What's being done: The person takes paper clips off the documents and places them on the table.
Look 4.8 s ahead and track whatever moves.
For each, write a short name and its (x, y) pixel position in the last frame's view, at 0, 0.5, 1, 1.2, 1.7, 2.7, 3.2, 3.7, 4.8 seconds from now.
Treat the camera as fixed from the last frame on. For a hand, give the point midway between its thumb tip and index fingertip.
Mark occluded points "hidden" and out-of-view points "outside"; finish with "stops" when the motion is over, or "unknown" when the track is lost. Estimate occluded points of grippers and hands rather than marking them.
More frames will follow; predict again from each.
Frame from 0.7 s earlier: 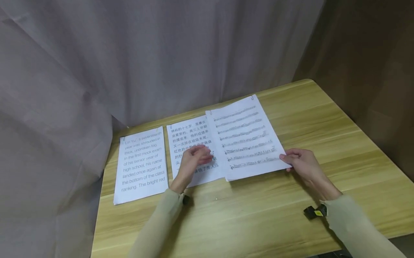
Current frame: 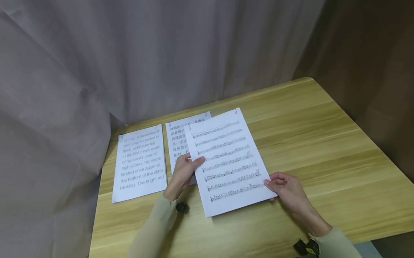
sheet music document: (228, 161) (223, 172) (225, 176) (226, 178) (226, 180) (229, 181) (226, 180) (220, 177) (220, 177)
red paper clip: (236, 112) (233, 123) (237, 128) (237, 126) (239, 128) (245, 125) (265, 117) (274, 117) (274, 120)
red paper clip: (190, 128) (186, 133) (188, 136) (188, 136) (190, 138) (193, 139) (190, 139) (184, 137) (184, 137)
left hand: (212, 155) (207, 164) (207, 168) (207, 169) (208, 171) (212, 172) (208, 172) (203, 169) (203, 169)
right hand: (270, 182) (264, 184) (251, 129) (246, 126) (246, 130) (253, 126) (273, 119) (280, 120) (285, 107)

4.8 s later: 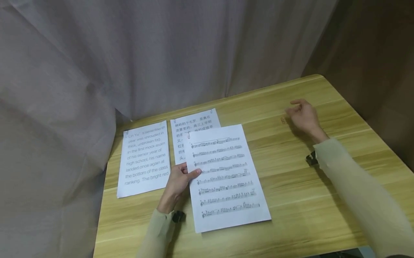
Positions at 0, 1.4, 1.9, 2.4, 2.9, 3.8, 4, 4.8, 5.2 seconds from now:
sheet music document: (225, 176) (242, 188) (244, 188) (244, 190) (243, 191) (237, 190) stops
red paper clip: (189, 135) (209, 140) (210, 140) (210, 138) (224, 126) (279, 117) (285, 116) stops
left hand: (208, 167) (225, 177) (226, 177) (227, 178) (226, 179) (222, 178) stops
right hand: (293, 106) (214, 142) (215, 142) (217, 139) (231, 128) (284, 119) (291, 118) stops

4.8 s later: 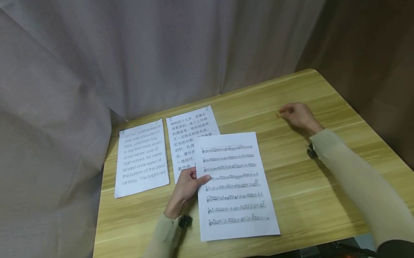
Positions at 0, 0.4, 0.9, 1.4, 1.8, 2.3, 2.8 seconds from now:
sheet music document: (233, 184) (233, 184) (233, 184) (232, 175) (237, 156) (237, 144) (248, 131)
left hand: (217, 174) (217, 174) (216, 174) (217, 165) (220, 150) (224, 139) (214, 136)
right hand: (286, 112) (286, 113) (288, 113) (278, 128) (270, 144) (272, 148) (281, 135)

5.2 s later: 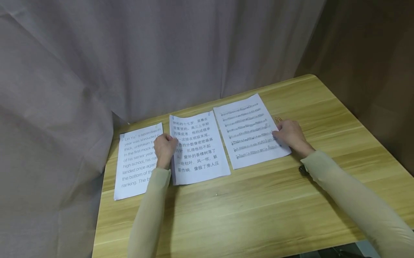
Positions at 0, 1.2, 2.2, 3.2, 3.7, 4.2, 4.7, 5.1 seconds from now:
Chinese text document: (197, 147) (192, 152) (209, 175) (220, 182) (222, 181) (222, 182) (217, 180) (214, 178)
blue paper clip: (209, 113) (206, 113) (230, 128) (237, 133) (240, 131) (250, 123) (271, 116) (279, 115)
blue paper clip: (173, 118) (162, 119) (181, 135) (187, 141) (190, 140) (189, 140) (184, 140) (181, 138)
left hand: (181, 143) (175, 146) (192, 166) (201, 176) (203, 175) (204, 174) (199, 173) (196, 172)
right hand: (281, 135) (260, 133) (236, 127) (242, 133) (246, 130) (256, 123) (276, 116) (284, 114)

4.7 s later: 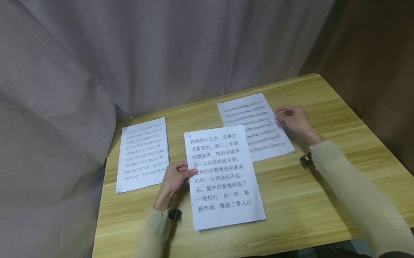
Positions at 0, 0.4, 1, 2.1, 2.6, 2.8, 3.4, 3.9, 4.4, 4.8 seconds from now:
Chinese text document: (221, 176) (219, 174) (219, 174) (226, 176) (231, 178) (232, 179) (232, 179) (232, 179) (231, 181) (229, 184)
blue paper clip: (276, 114) (283, 113) (286, 115) stops
blue paper clip: (190, 135) (186, 133) (186, 133) (194, 133) (201, 134) (202, 134) (203, 134) (204, 133) stops
left hand: (203, 169) (201, 167) (201, 167) (207, 169) (212, 169) (213, 170) (213, 169) (214, 169) (212, 171) (212, 173)
right hand: (281, 114) (289, 112) (293, 113) (254, 114) (218, 130) (211, 132) (208, 134) (209, 133) (210, 134) (212, 130)

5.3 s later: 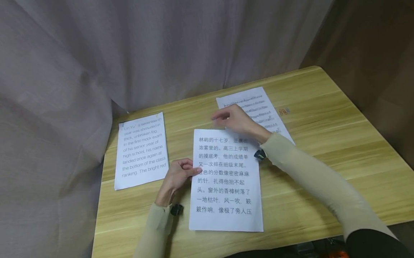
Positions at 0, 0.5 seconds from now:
blue paper clip: (213, 120) (241, 113)
right hand: (220, 121) (248, 114)

